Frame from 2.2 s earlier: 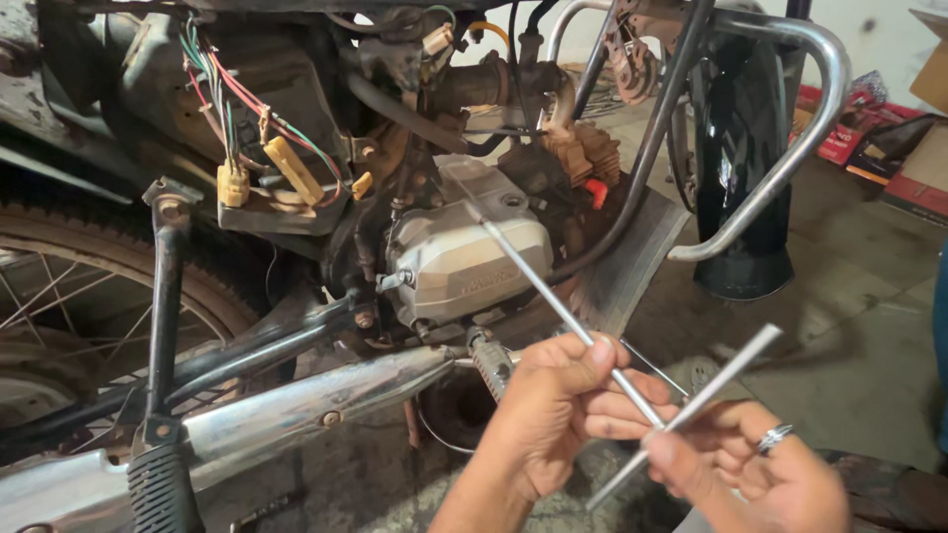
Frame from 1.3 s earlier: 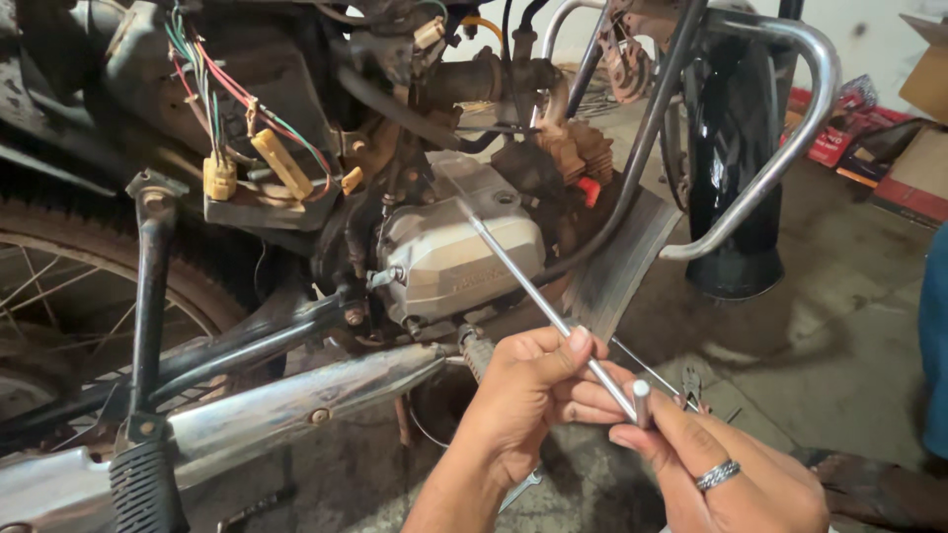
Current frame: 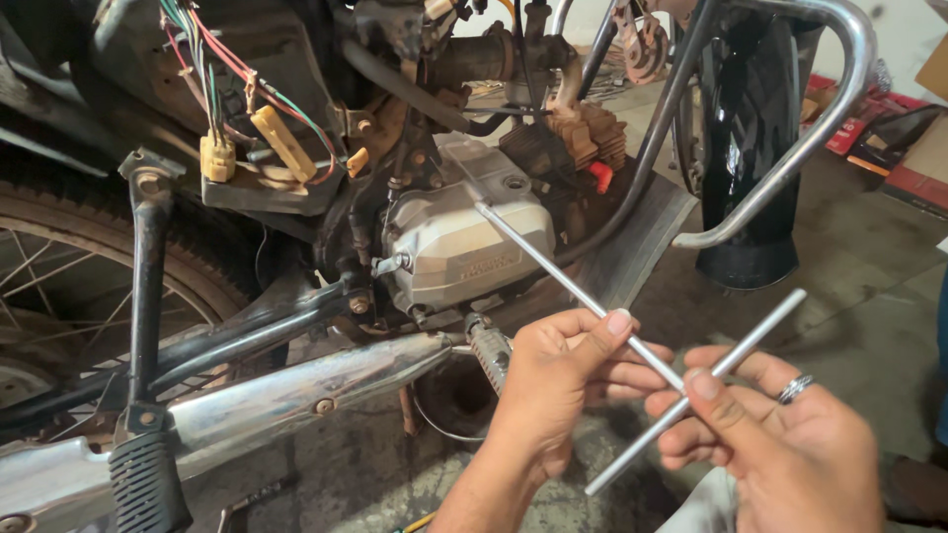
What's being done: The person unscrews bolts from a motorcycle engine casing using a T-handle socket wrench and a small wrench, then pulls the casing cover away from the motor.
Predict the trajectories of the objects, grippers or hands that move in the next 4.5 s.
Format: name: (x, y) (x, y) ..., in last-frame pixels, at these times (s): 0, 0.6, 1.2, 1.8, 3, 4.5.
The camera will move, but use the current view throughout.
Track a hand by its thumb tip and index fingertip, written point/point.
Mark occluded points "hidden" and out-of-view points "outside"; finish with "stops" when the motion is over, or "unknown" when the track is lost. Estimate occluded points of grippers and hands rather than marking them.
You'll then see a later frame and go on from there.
left hand: (619, 314)/(633, 338) (603, 318)/(620, 346) (608, 319)/(631, 342) (600, 313)/(630, 343) (595, 301)/(629, 318) (580, 290)/(607, 298)
right hand: (705, 381)/(690, 366) (679, 413)/(674, 390) (671, 417)/(671, 391) (654, 405)/(650, 358) (695, 475)/(694, 406) (719, 459)/(716, 369)

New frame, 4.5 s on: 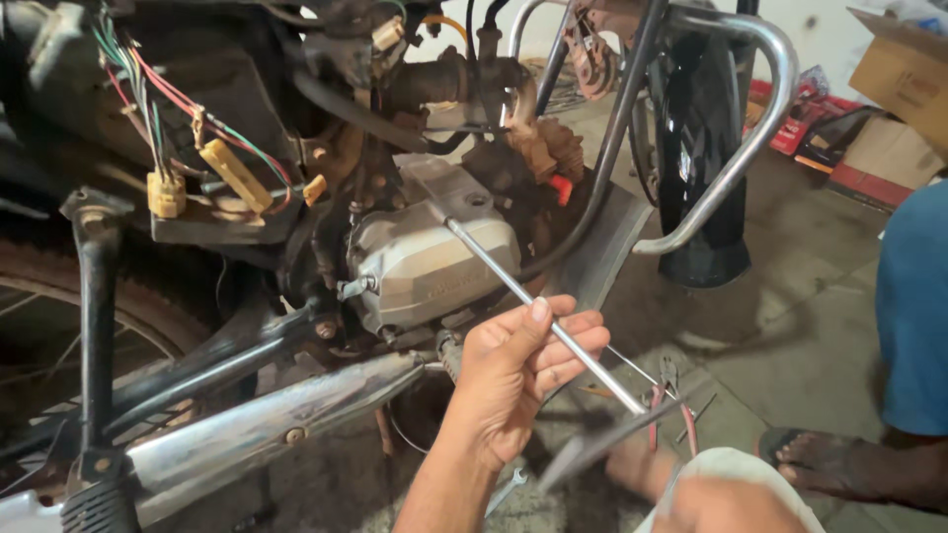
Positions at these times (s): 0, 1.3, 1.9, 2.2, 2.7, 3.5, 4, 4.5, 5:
T-handle socket wrench: (558, 332) (567, 324) (567, 329) (563, 327) (596, 336) (622, 315) (611, 298) (601, 291) (602, 308)
left hand: (540, 303)/(567, 308) (536, 289)/(565, 294) (531, 288)/(549, 284) (531, 288)/(543, 282) (572, 288)/(580, 292) (530, 206)/(548, 228) (535, 204)/(546, 223) (522, 206)/(534, 221) (520, 218)/(547, 236)
right hand: (682, 458)/(675, 371) (684, 470)/(692, 370) (656, 499)/(619, 457) (671, 457)/(699, 375) (680, 448)/(676, 405) (715, 372)/(679, 375) (699, 338)/(658, 350) (667, 337)/(650, 327) (667, 456)/(651, 433)

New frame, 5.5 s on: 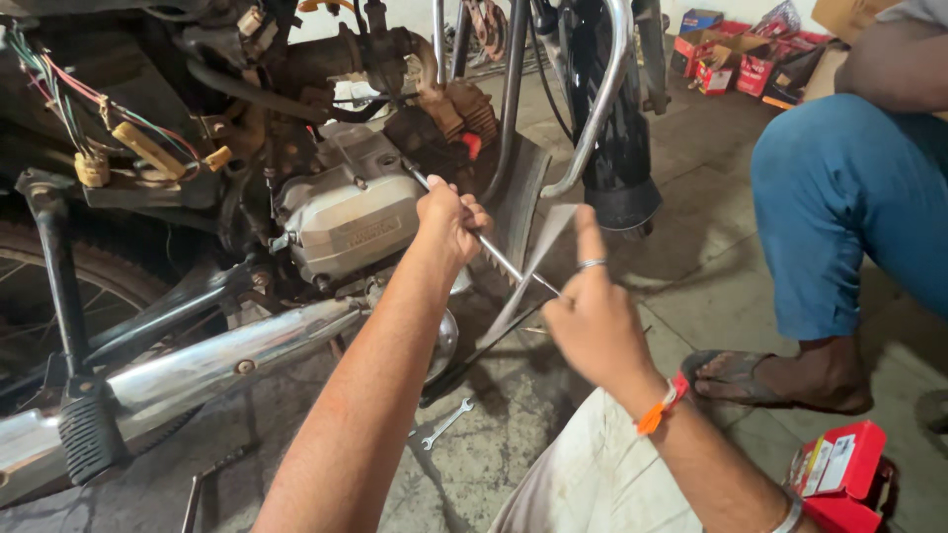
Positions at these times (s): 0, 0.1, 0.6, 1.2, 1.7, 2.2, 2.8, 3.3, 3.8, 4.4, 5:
right hand: (561, 302)/(591, 218) (527, 381)/(469, 313) (559, 317)/(579, 236) (528, 345)/(553, 264) (537, 307)/(529, 322) (511, 310)/(502, 285) (516, 364)/(531, 340) (503, 377)/(498, 297) (532, 347)/(527, 313) (529, 382)/(511, 333) (572, 322)/(570, 271)

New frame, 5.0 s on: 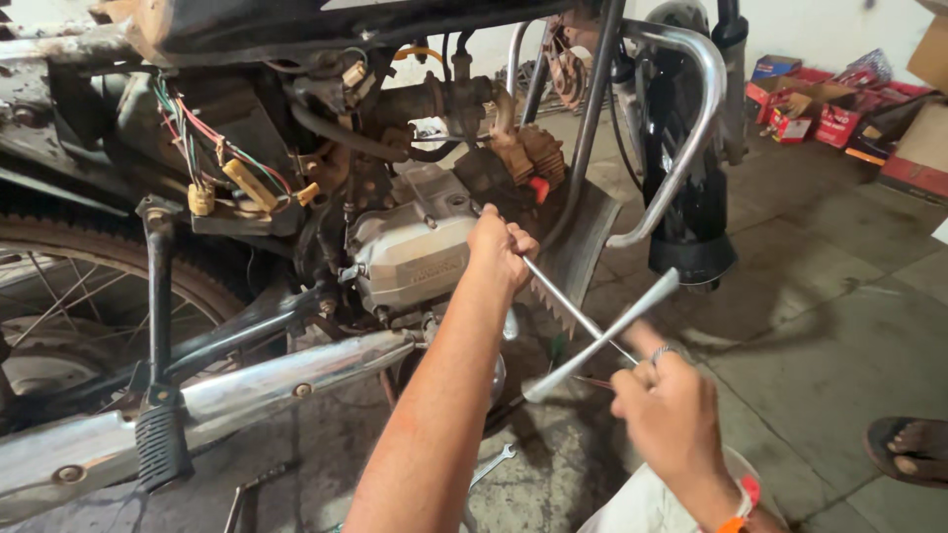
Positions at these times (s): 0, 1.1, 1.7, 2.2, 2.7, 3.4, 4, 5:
T-handle socket wrench: (548, 284) (556, 283) (572, 346) (560, 345) (547, 342) (554, 337) stops
left hand: (487, 205)/(500, 223) (484, 205)/(502, 226) (530, 248)/(544, 266) (528, 273)/(542, 287) (520, 270)/(532, 286) (540, 295)/(543, 304) (541, 286)/(549, 295) (531, 275)/(538, 287)
right hand: (627, 378)/(627, 325) (601, 395)/(609, 395) (600, 405)/(581, 400) (591, 378)/(563, 370) (584, 377)/(550, 374) (573, 394)/(592, 380) (596, 415)/(597, 413) (599, 411)/(612, 404)

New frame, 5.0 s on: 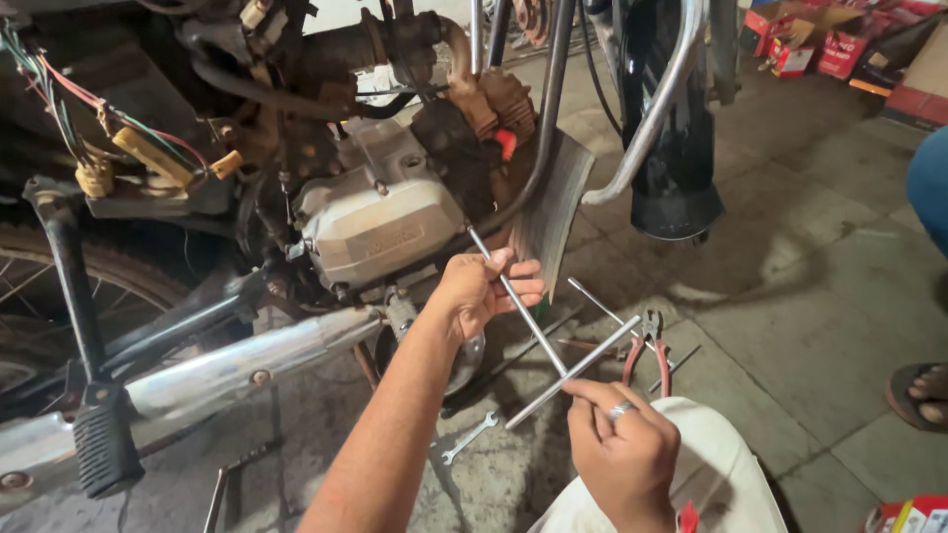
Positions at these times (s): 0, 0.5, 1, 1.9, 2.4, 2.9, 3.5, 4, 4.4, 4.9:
left hand: (503, 246)/(512, 259) (492, 245)/(502, 258) (495, 242)/(499, 248) (492, 239)/(499, 245) (485, 235)/(495, 241) (489, 232)/(501, 238) (483, 234)/(494, 237) (481, 232)/(492, 239) (478, 225)/(485, 234) (467, 219)/(474, 221)
right hand: (577, 400)/(593, 389) (595, 370)/(508, 409) (574, 395)/(557, 402) (548, 416)/(545, 407) (539, 426)/(543, 416) (588, 371)/(527, 391) (592, 400)/(586, 397) (549, 452)/(537, 449) (560, 414)/(542, 436) (576, 363)/(528, 365)

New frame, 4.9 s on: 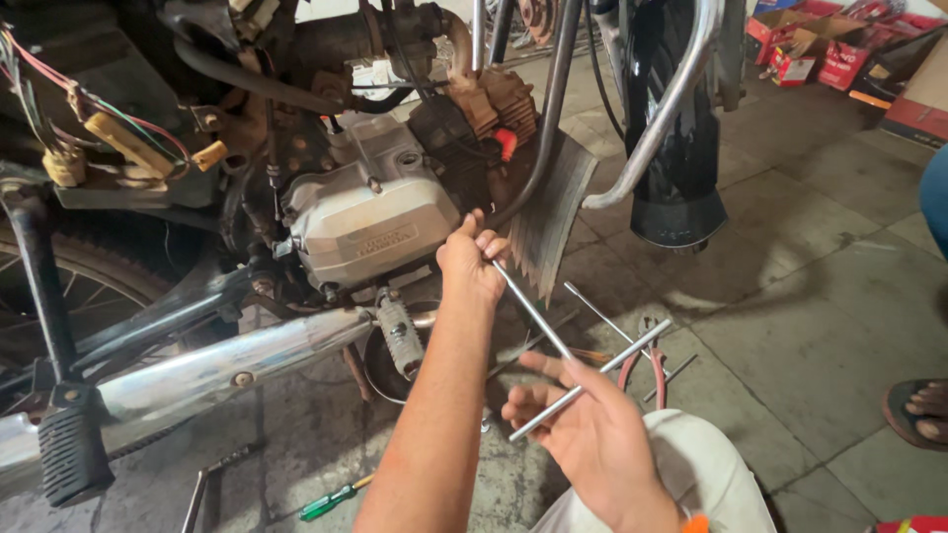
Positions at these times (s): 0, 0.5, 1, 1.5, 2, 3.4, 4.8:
T-handle socket wrench: (538, 318) (549, 322) (597, 392) (552, 445) (471, 361) (468, 339) (466, 330)
left hand: (467, 215)/(474, 217) (466, 222)/(481, 222) (471, 227)/(484, 227) (432, 283)/(415, 271) (437, 269)/(444, 265) stops
right hand: (577, 368)/(526, 367) (578, 364)/(545, 375) (647, 445)/(619, 458) (585, 461)/(565, 478) (475, 403)/(454, 422) (490, 357)/(462, 365) (481, 348)/(459, 371)

